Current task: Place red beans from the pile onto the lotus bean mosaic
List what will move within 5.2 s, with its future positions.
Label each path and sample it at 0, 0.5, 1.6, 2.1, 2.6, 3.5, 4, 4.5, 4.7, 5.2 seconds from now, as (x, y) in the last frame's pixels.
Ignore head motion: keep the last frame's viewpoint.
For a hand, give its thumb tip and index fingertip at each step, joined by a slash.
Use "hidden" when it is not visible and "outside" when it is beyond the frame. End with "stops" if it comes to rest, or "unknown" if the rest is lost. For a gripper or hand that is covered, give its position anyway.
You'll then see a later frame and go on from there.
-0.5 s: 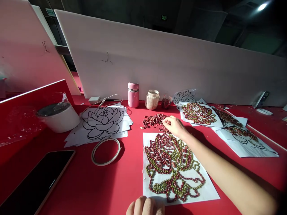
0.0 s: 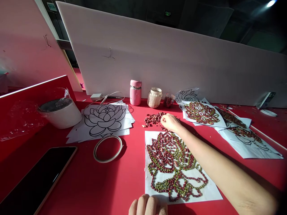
red bean: hidden (180, 133) (187, 173) (184, 171) hidden hidden hidden hidden hidden hidden
red bean: hidden hidden hidden hidden hidden hidden hidden hidden (169, 115) (182, 182)
right hand: (163, 122)/(163, 124) (183, 134)/(182, 136) (195, 184)/(189, 175) (194, 182)/(186, 173) (216, 168)/(209, 161) (177, 117)/(175, 117) (164, 119)/(162, 122) (164, 117)/(164, 120) (171, 116)/(169, 119) (187, 183)/(185, 186)

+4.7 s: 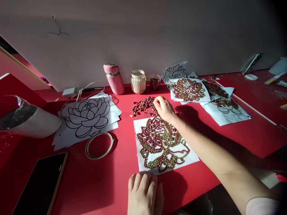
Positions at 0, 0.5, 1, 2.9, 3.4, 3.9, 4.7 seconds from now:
red bean: (154, 102) (167, 162) (162, 170) hidden hidden hidden hidden
red bean: hidden hidden hidden hidden hidden (141, 110) (160, 149)
right hand: (156, 103)/(155, 106) (171, 162)/(170, 164) (166, 168)/(165, 171) (145, 109)/(144, 112) (148, 108)/(148, 112) (143, 110)/(143, 112) (161, 147)/(163, 151)

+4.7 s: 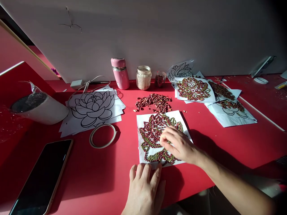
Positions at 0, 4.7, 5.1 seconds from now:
red bean: hidden (166, 99) (166, 154)
right hand: (162, 140)/(164, 145) (167, 98)/(166, 100) (168, 153)/(169, 157)

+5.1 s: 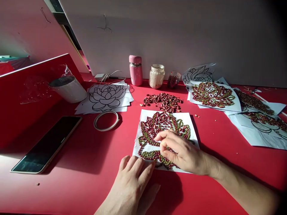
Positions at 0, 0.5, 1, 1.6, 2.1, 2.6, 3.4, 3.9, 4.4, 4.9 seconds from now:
red bean: (161, 152) (155, 161) hidden hidden hidden hidden hidden hidden hidden hidden
red bean: hidden hidden hidden (170, 104) (166, 116) (155, 162) hidden hidden hidden hidden
red bean: hidden hidden hidden hidden hidden hidden hidden hidden (173, 101) (158, 152)
left hand: (154, 182)/(159, 167) (154, 184)/(158, 171) (156, 184)/(159, 159) (156, 183)/(158, 158) (156, 186)/(158, 165) (154, 189)/(157, 174) (156, 189)/(157, 167) (156, 185)/(155, 163) (156, 184)/(156, 163) (154, 186)/(158, 166)
right hand: (163, 150)/(164, 155) (158, 158)/(158, 162) (177, 115)/(174, 116) (171, 104)/(170, 106) (168, 116)/(168, 118) (159, 159)/(159, 163) (164, 139)/(163, 142) (176, 103)/(175, 104) (174, 101)/(174, 104) (160, 150)/(162, 154)

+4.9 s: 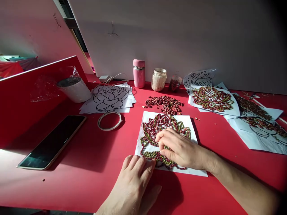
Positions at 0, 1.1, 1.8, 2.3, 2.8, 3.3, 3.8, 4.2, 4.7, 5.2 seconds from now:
red bean: hidden hidden (175, 102) (159, 158) (158, 157) hidden hidden hidden hidden hidden
red bean: hidden hidden hidden hidden hidden hidden (173, 108) (172, 109) (158, 163) hidden
left hand: (155, 184)/(159, 165) (159, 186)/(161, 159) (159, 186)/(161, 159) (157, 187)/(160, 168) (156, 187)/(158, 173) (159, 186)/(159, 162) (159, 186)/(160, 161) (156, 185)/(159, 161) (154, 184)/(159, 172) (158, 186)/(160, 162)
right hand: (162, 149)/(164, 153) (179, 108)/(177, 107) (177, 103)/(176, 105) (162, 156)/(162, 158) (162, 155)/(161, 158) (177, 117)/(176, 119) (175, 107)/(175, 109) (174, 109)/(174, 112) (161, 162)/(161, 165) (171, 129)/(170, 131)

